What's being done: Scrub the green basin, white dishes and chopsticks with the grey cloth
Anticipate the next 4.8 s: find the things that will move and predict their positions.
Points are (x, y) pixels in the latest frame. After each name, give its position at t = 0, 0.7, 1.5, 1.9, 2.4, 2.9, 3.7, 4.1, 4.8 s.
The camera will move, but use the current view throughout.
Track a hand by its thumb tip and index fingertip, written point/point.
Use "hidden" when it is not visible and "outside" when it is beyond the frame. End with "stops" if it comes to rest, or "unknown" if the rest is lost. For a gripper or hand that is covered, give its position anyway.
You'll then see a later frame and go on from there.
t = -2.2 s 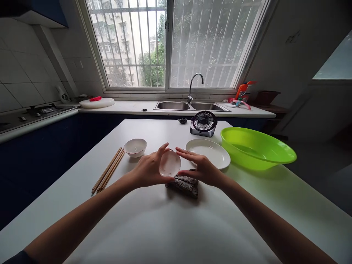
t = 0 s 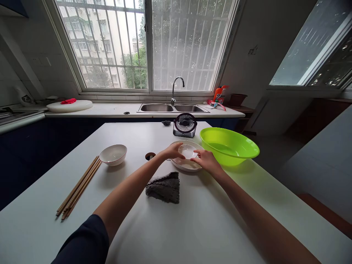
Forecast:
white ceramic bowl: (113, 155) (113, 155) (113, 155) (113, 155) (113, 155) (109, 157) (114, 160) (128, 162) (134, 168)
left hand: (186, 160)/(186, 145) (185, 160)/(186, 145) (185, 151)/(183, 138) (154, 137)/(156, 127) (108, 156)/(112, 155) (101, 163)/(106, 160) (107, 163)/(109, 167) (119, 168)/(121, 171) (128, 178)/(128, 182)
right hand: (191, 158)/(191, 154) (192, 159)/(192, 154) (191, 156)/(191, 151) (183, 158)/(181, 151) (143, 169)/(138, 160) (117, 165)/(111, 159) (125, 161)/(120, 165) (139, 166)/(134, 168) (147, 174)/(143, 177)

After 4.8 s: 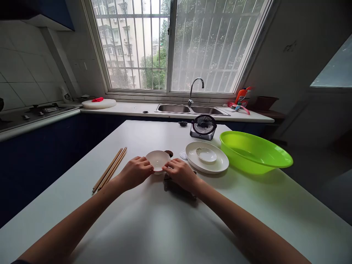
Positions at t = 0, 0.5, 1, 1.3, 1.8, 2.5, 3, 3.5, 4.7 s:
grey cloth: (180, 188) (180, 188) (180, 188) (176, 181) (176, 181) (176, 181) (169, 164) (163, 168) (161, 173)
left hand: (153, 169)/(152, 172) (157, 173)/(157, 156) (163, 174)/(160, 153) (161, 174)/(159, 152) (160, 173)/(158, 152) (159, 174)/(156, 148) (157, 180)/(157, 148) (160, 184)/(157, 149) (154, 179)/(159, 148)
right hand: (168, 169)/(164, 171) (170, 171)/(165, 166) (172, 183)/(168, 173) (170, 189)/(164, 177) (171, 185)/(165, 182) (173, 185)/(167, 185) (171, 167)/(166, 166) (160, 169)/(158, 172) (162, 182)/(157, 180)

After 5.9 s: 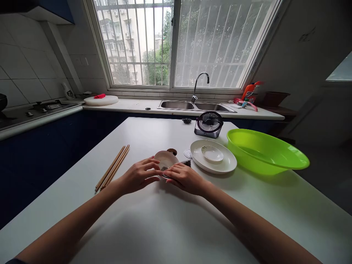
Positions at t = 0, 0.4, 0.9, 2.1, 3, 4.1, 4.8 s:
right hand: (167, 180)/(163, 176) (167, 183)/(163, 179) (167, 182)/(165, 178) (168, 187)/(169, 180) (168, 179)/(169, 179) (167, 172)/(168, 178) (168, 180)/(164, 177)

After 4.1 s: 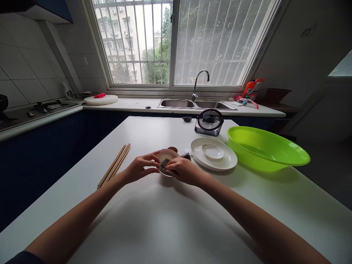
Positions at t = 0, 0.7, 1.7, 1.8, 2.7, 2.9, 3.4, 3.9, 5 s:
grey cloth: (167, 166) (168, 166) (169, 167) (171, 166) (171, 168) (172, 169) (169, 167) (175, 173) (185, 152)
left hand: (158, 172)/(162, 168) (159, 171)/(166, 172) (158, 169)/(161, 170) (157, 166)/(161, 167) (159, 171)/(164, 169) (160, 173)/(165, 169) (161, 174)/(165, 170) (160, 172)/(163, 169) (160, 158)/(159, 159)
right hand: (168, 170)/(169, 176) (169, 177)/(165, 175) (170, 181)/(169, 176) (172, 180)/(171, 176) (182, 175)/(171, 177) (184, 176)/(172, 178) (177, 184)/(163, 171) (177, 183)/(166, 176) (185, 153)/(179, 147)

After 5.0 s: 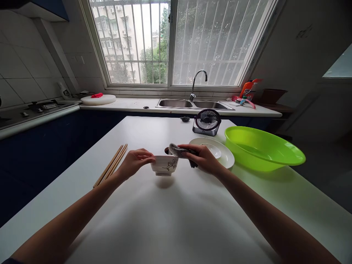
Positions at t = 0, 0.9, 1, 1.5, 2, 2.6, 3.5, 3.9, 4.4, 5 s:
grey cloth: (181, 153) (172, 157) (172, 156) (175, 155) (177, 155) (172, 155) (171, 157) (172, 153) (177, 152) (172, 156)
left hand: (156, 159)/(155, 159) (152, 155)/(151, 159) (153, 154)/(151, 157) (160, 160)/(156, 150) (164, 167)/(158, 151) (162, 167)/(157, 151) (164, 162)/(159, 150) (162, 160)/(158, 151) (161, 158)/(158, 154) (159, 155)/(161, 160)
right hand: (182, 153)/(176, 147) (172, 165)/(168, 154) (171, 166)/(168, 153) (173, 162)/(171, 150) (174, 159)/(174, 149) (174, 162)/(167, 151) (175, 165)/(166, 153) (177, 161)/(170, 147) (180, 157)/(175, 143) (177, 164)/(170, 152)

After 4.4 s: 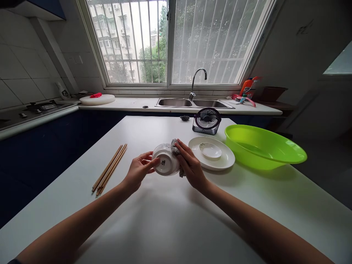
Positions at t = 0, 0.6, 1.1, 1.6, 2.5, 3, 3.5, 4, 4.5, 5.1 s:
left hand: (160, 158)/(158, 153) (159, 155)/(161, 160) (158, 154)/(160, 160) (159, 158)/(163, 164) (161, 163)/(160, 158) (160, 158)/(157, 156) (159, 157)/(162, 159) (158, 156)/(163, 159) (160, 158)/(161, 156) (160, 160)/(165, 164)
right hand: (180, 156)/(175, 142) (177, 164)/(170, 152) (176, 166)/(168, 154) (176, 164)/(170, 152) (178, 161)/(171, 148) (179, 161)/(173, 147) (180, 160)/(175, 147) (179, 161)/(176, 147) (179, 160)/(177, 146) (180, 157)/(174, 144)

